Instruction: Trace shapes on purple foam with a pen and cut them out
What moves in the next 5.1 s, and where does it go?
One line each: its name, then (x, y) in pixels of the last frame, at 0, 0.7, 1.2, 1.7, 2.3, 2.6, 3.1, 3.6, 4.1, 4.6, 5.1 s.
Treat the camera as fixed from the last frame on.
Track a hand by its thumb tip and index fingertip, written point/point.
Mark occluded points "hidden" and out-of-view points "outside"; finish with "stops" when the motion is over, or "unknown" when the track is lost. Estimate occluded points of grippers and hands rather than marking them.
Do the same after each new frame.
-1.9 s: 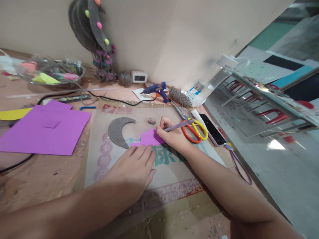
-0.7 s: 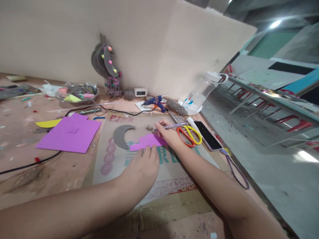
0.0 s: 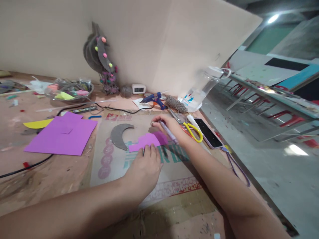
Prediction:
lavender pen: (168, 131) (169, 146) (162, 148) (165, 150) (170, 148) (168, 148) (168, 146) (166, 146) (168, 146) (166, 146) (169, 147)
right hand: (152, 126)/(152, 125) (150, 137)/(150, 140) (151, 136)/(150, 139) (150, 137)/(149, 140) (150, 138)/(150, 140) (148, 137)/(149, 139) (152, 136)/(151, 138) (154, 135)/(153, 138) (154, 138)/(153, 142) (153, 135)/(152, 137) (153, 136)/(153, 138)

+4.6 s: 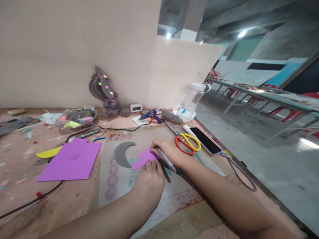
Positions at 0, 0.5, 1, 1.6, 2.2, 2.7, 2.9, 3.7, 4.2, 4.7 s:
lavender pen: (166, 159) (169, 159) (168, 144) (170, 144) (170, 144) (178, 136) (174, 137) (176, 141) (167, 147) (168, 143)
small notched purple foam piece: (145, 157) (145, 157) (154, 152) (155, 158) (150, 156) (148, 155) (147, 155) (149, 156) (145, 157) (145, 158)
left hand: (159, 175)/(158, 162) (159, 174)/(158, 162) (161, 166)/(158, 159) (175, 196)/(172, 175) (159, 181)/(151, 167) unknown
right hand: (153, 149)/(152, 152) (153, 150)/(152, 152) (154, 139)/(156, 140) (154, 137)/(156, 140) (153, 136)/(154, 139) (160, 128)/(152, 137) (157, 131)/(153, 138) (160, 133)/(156, 139) (149, 145)/(154, 146) (149, 145)/(156, 148)

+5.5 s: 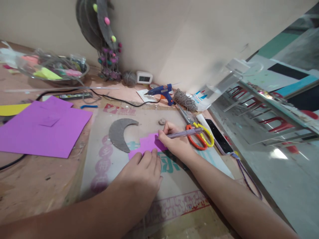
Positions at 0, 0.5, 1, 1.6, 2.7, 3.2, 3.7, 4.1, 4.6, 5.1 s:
lavender pen: (183, 133) (182, 132) (183, 132) (181, 135) (168, 153) (177, 156) (174, 156) (171, 153) (169, 153) (179, 156)
right hand: (159, 130)/(167, 136) (157, 133)/(166, 137) (160, 132)/(168, 136) (166, 120)/(163, 119) (156, 137)/(152, 139) (156, 142)/(153, 143) (157, 140)/(154, 142) (157, 138)/(156, 140) (157, 137)/(156, 139) (156, 140)/(155, 140)

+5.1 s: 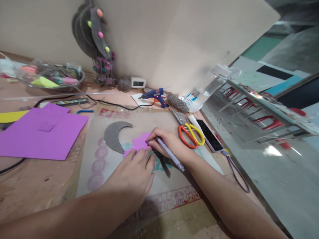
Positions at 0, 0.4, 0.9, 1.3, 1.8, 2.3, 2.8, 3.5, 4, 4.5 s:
lavender pen: (169, 153) (170, 151) (164, 151) (175, 135) (173, 133) (171, 134) (171, 129) (174, 131) (174, 131) (175, 135)
small notched purple foam piece: (140, 142) (141, 142) (140, 143) (146, 140) (160, 141) (143, 144) (147, 138) (145, 142) (143, 142) (145, 137)
left hand: (151, 170)/(153, 155) (152, 170)/(153, 155) (151, 171)/(153, 155) (153, 169)/(153, 156) (166, 169)/(165, 154) (160, 187)/(164, 183) (149, 166)/(150, 152) (144, 166)/(149, 154) (145, 166)/(149, 156) (154, 159)/(148, 152)
right hand: (149, 140)/(148, 140) (149, 138)/(149, 139) (149, 137)/(147, 137) (154, 127)/(154, 127) (155, 127)/(155, 126) (154, 127)/(155, 125) (164, 121)/(164, 118) (147, 130)/(157, 133) (150, 131)/(158, 135) (143, 142)/(157, 146)

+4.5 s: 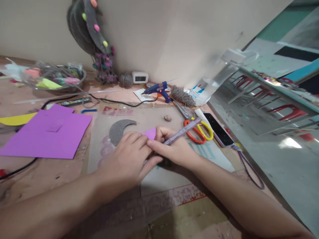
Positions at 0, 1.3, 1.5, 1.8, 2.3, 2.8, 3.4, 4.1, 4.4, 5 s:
lavender pen: (181, 132) (180, 138) (180, 138) (181, 138) (181, 139) (178, 137) stops
small notched purple foam piece: (150, 135) (157, 137) stops
left hand: (160, 157)/(154, 150) (161, 159)/(159, 158) stops
right hand: (147, 140)/(162, 143) (201, 99)/(196, 128) (202, 98)/(196, 127) (205, 97)/(196, 129) (197, 100)/(197, 130) (197, 103)/(195, 127) (192, 110)/(196, 129) (192, 109)/(196, 130) (192, 107)/(194, 129) (192, 107)/(195, 129)

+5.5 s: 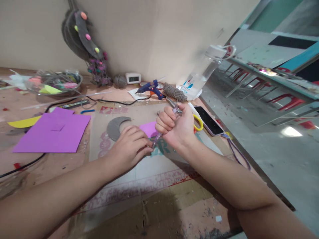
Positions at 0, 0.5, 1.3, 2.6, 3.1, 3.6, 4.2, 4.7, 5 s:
lavender pen: (164, 126) (164, 127) (168, 117) (168, 120) (166, 120) (167, 119) (168, 119) (171, 120) (166, 119)
small notched purple foam piece: (149, 129) (148, 129) (147, 130) (142, 133) stops
left hand: (154, 149)/(150, 148) (154, 150)/(150, 148) (152, 149)/(150, 147) (148, 156)/(149, 145) stops
right hand: (176, 100)/(180, 118) (176, 99)/(179, 118) (158, 104)/(152, 124) (148, 121)/(155, 124) (145, 122)/(153, 125) (149, 123)/(155, 124) (148, 120)/(154, 123) (149, 118)/(156, 122) (147, 121)/(153, 123)

